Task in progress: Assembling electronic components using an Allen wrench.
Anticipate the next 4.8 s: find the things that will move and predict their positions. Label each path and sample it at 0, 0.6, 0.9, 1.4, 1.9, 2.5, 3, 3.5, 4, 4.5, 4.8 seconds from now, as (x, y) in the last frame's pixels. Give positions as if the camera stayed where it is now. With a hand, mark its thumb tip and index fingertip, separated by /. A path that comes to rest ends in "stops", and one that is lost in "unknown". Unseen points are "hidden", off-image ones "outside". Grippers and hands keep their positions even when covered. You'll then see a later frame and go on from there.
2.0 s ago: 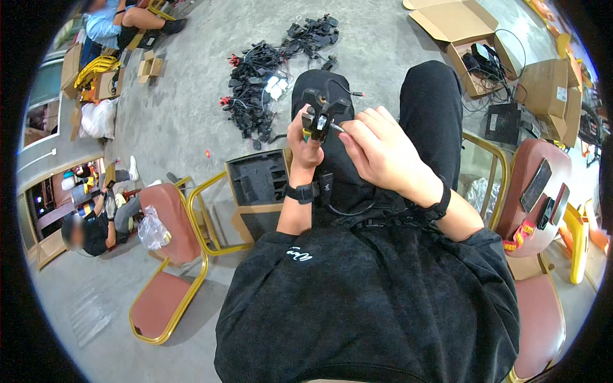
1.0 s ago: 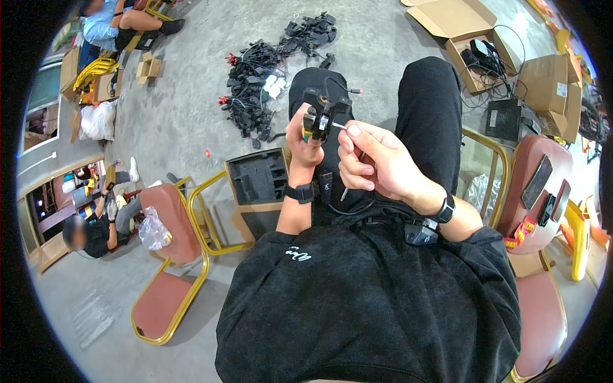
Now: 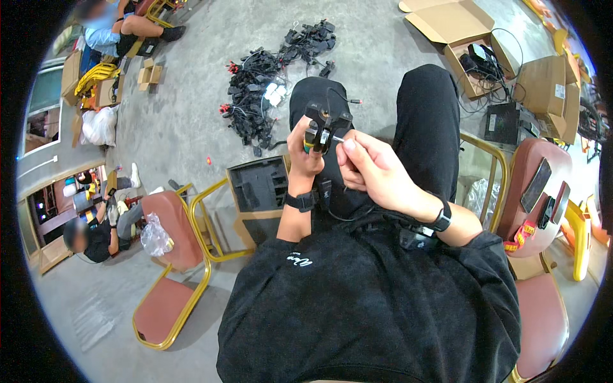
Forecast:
black bracket component with cable: (325, 129) (320, 128) (320, 131) (312, 132) (320, 129) (373, 108) (332, 67) outside outside outside outside
silver Allen wrench: (340, 141) (337, 142) (359, 168) (356, 169) (372, 169) (418, 175) (425, 147) outside outside outside (399, 3)
green and yellow handled pliers: (308, 142) (305, 141) (306, 144) (300, 145) (308, 143) (353, 125) (310, 92) outside outside (337, 5) (332, 10)
left hand: (328, 141)/(312, 117) (312, 143)/(317, 129) (329, 142)/(316, 124) (308, 146)/(313, 119) (324, 144)/(319, 124) (364, 135)/(369, 109) (320, 102)/(345, 76) outside outside (352, 1)/(348, 1) (349, 6)/(343, 4)
right hand: (341, 145)/(341, 164) (343, 140)/(335, 167) (346, 135)/(345, 160) (342, 140)/(340, 165) (360, 137)/(358, 162) (416, 140)/(407, 166) (426, 107)/(412, 145) outside outside outside/(396, 2) outside/(393, 0)

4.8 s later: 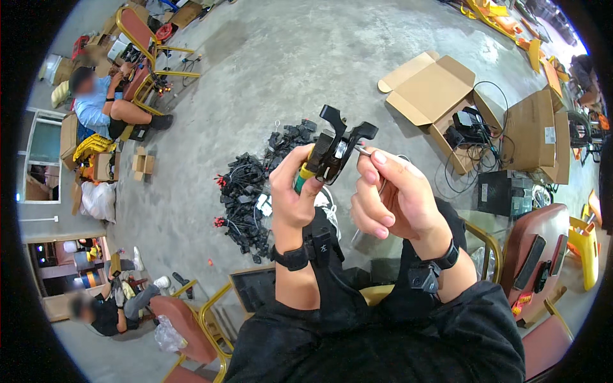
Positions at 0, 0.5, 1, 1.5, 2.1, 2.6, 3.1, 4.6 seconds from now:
black bracket component with cable: (339, 146) (329, 143) (341, 142) (334, 136) (343, 139) (343, 138) (338, 150) (324, 205)
silver Allen wrench: (379, 186) (372, 191) (375, 180) (366, 154) (363, 153) (363, 151) (372, 194) (351, 215)
green and yellow handled pliers: (306, 171) (298, 171) (304, 167) (302, 165) (307, 166) (309, 165) (302, 172) (288, 192)
left hand: (324, 172)/(319, 152) (312, 173)/(310, 153) (324, 168)/(311, 147) (318, 167)/(313, 149) (326, 168)/(313, 147) (326, 168)/(321, 151) (325, 176)/(309, 150) (305, 198)/(289, 156)
right hand: (380, 149)/(372, 181) (370, 154)/(363, 188) (371, 147)/(362, 174) (375, 151)/(357, 179) (376, 146)/(373, 169) (359, 164)/(357, 163) (366, 154)/(356, 190) (356, 202)/(355, 243)

